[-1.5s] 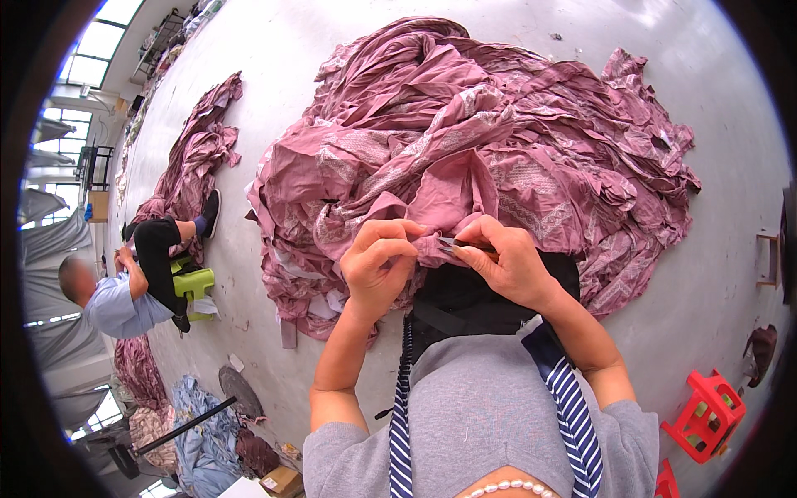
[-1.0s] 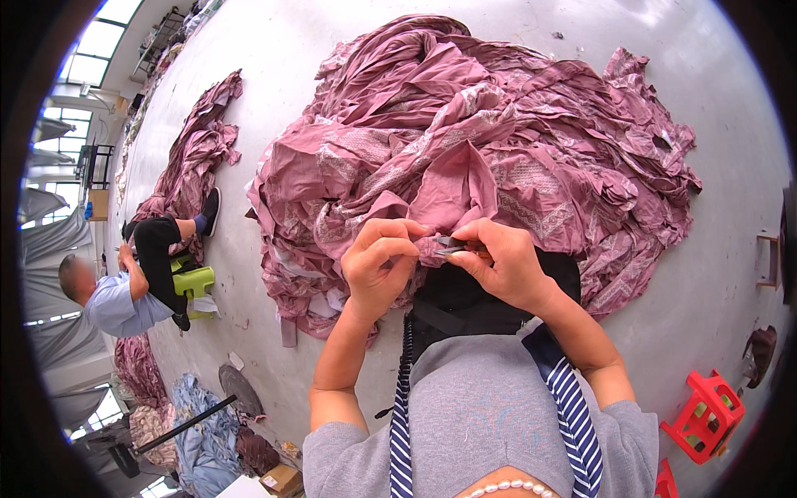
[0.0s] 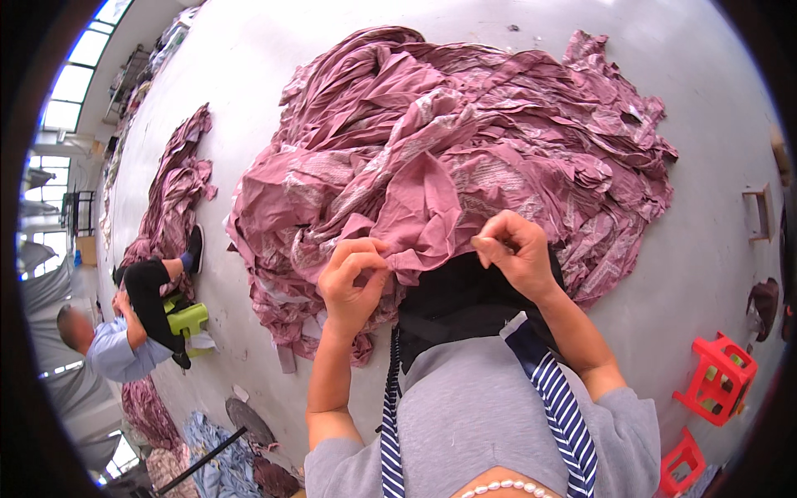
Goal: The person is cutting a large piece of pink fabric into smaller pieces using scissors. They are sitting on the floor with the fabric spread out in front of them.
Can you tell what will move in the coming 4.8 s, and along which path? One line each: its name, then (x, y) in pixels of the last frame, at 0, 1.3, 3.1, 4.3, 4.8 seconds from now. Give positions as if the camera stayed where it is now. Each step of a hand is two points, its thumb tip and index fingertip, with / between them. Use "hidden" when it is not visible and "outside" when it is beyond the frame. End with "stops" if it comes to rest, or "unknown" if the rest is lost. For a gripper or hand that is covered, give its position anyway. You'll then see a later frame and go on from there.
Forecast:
small dark thread snips: hidden (413, 314) (554, 242) (518, 258) (518, 255)
pink patterned garment with white label: (413, 199) (475, 221) (470, 208) stops
left hand: (388, 267)/(381, 259) (410, 248)/(419, 231) (510, 243)/(510, 253) (500, 262)/(497, 253) (503, 265)/(500, 258)
right hand: (475, 241)/(484, 245) (430, 312)/(426, 302) (552, 240)/(550, 211) (510, 266)/(516, 252) (515, 239)/(517, 238)

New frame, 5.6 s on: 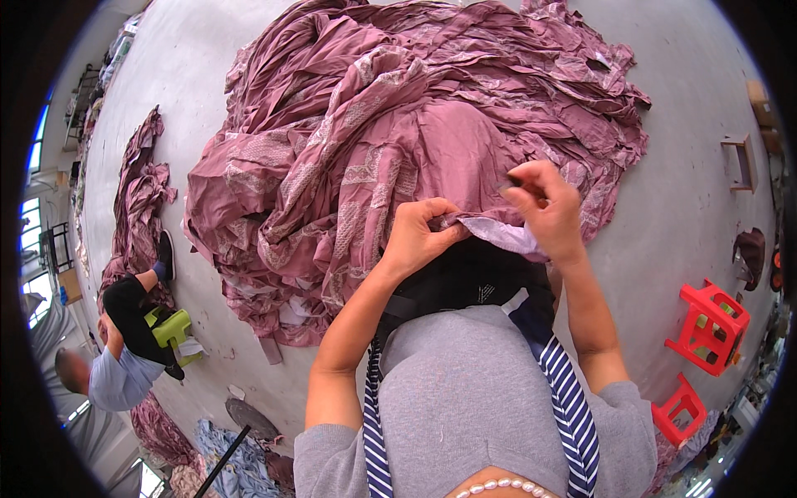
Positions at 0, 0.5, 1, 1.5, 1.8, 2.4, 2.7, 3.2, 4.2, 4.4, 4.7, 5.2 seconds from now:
small dark thread snips: (521, 184) (483, 246) (481, 228) (516, 225) (525, 206) (505, 206) (495, 174) (506, 180) (535, 195) (555, 184) (553, 187) (550, 181)
pink patterned garment with white label: (417, 168) (397, 156) (422, 146) (431, 142) (434, 141) (435, 141) (394, 153) (361, 170) (374, 172) stops
left hand: (463, 229)/(459, 219) (297, 208)/(297, 204) (398, 195)/(428, 154) (468, 197)/(468, 193) (473, 200)/(470, 200) (438, 200)/(426, 201) (221, 243)/(212, 262) (442, 193)/(456, 160) (506, 214)/(518, 143) (501, 213)/(499, 189) (499, 197)/(498, 186) (501, 198)/(498, 190)
right hand: (500, 194)/(513, 180) (478, 249)/(482, 236) (487, 220)/(483, 210) (505, 216)/(513, 207) (512, 201)/(524, 196) (501, 208)/(513, 164) (492, 176)/(490, 158) (375, 233)/(363, 221) (508, 204)/(502, 188) (526, 198)/(523, 188) (518, 182)/(531, 164) (523, 171)/(537, 160)

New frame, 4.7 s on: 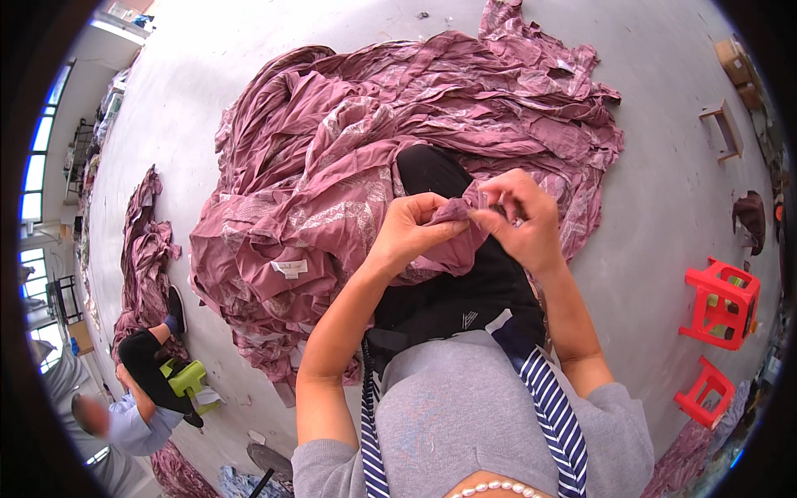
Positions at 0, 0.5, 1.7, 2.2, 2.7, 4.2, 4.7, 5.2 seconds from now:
small dark thread snips: (511, 209) (508, 203) hidden (489, 244) (496, 260) (474, 229) (468, 234) (464, 236)
left hand: (462, 227)/(461, 217) (463, 228)/(461, 221) (456, 237)/(457, 225) (416, 227)/(392, 238) (392, 233)/(381, 241) (418, 240)/(416, 248) (419, 234)/(417, 246) (417, 233)/(417, 243)
right hand: (477, 210)/(485, 191) (479, 200)/(493, 187) (469, 230)/(460, 206) (497, 230)/(490, 223) (502, 242)/(498, 237) (457, 235)/(468, 219) (454, 243)/(464, 224) (454, 248)/(467, 227)

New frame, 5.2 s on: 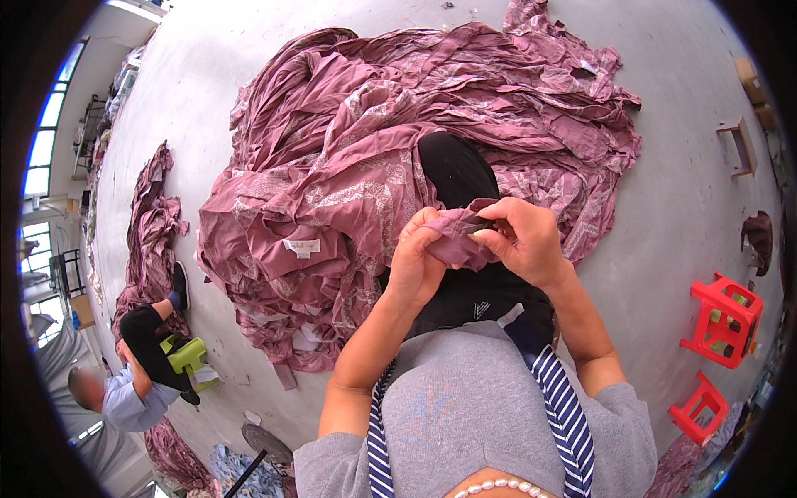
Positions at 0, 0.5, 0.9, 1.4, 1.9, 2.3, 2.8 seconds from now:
small dark thread snips: (483, 225) (475, 230) (487, 217) (536, 185) (556, 171) (564, 165) (523, 227)
pink patterned garment with white label: (355, 209) (354, 211) (353, 212) (315, 189) (331, 182) (325, 174) (325, 174)
pink patterned garment: hidden hidden hidden (569, 140) (569, 140) (568, 138) (551, 204)
left hand: (436, 220)/(435, 230) (440, 219)/(439, 229) (435, 221)/(435, 229) (180, 325)/(173, 324) (360, 204)/(352, 189) (348, 211)/(341, 198) (379, 193)/(373, 182)
right hand: (473, 237)/(487, 217) (465, 241)/(480, 220) (476, 229)/(493, 206) (594, 159)/(585, 164) (533, 174)/(533, 175) (543, 154)/(542, 150) (515, 221)/(512, 231)

